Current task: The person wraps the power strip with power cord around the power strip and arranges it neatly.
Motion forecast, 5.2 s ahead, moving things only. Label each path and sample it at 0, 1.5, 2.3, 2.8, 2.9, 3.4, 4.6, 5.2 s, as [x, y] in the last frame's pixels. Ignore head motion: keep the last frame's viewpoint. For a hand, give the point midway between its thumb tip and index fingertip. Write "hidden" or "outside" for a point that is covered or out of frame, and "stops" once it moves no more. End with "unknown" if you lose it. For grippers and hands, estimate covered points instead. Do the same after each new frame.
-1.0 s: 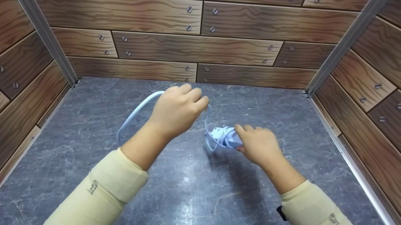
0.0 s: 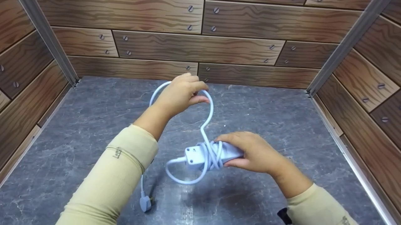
light blue power strip with cord: [213, 154] [230, 103] [255, 95] [257, 114] [257, 115] [253, 121] [224, 153] [219, 154]
left hand: [215, 102] [226, 145] [204, 133] [191, 128] [192, 131] [195, 126] [206, 102] [203, 120]
right hand: [226, 155] [241, 114] [265, 107] [269, 123] [270, 124] [267, 130] [239, 154] [232, 156]

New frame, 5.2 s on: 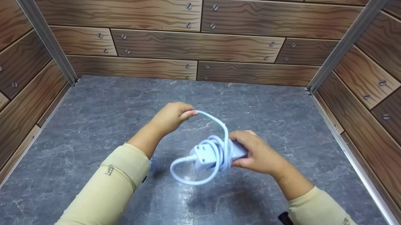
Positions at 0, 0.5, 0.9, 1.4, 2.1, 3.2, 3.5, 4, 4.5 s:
light blue power strip with cord: [219, 153] [219, 125] [225, 114] [233, 111] [226, 131] [216, 157] [225, 139] [222, 120] [209, 130]
right hand: [232, 155] [232, 136] [238, 127] [247, 123] [243, 137] [229, 158] [235, 145] [233, 131] [225, 140]

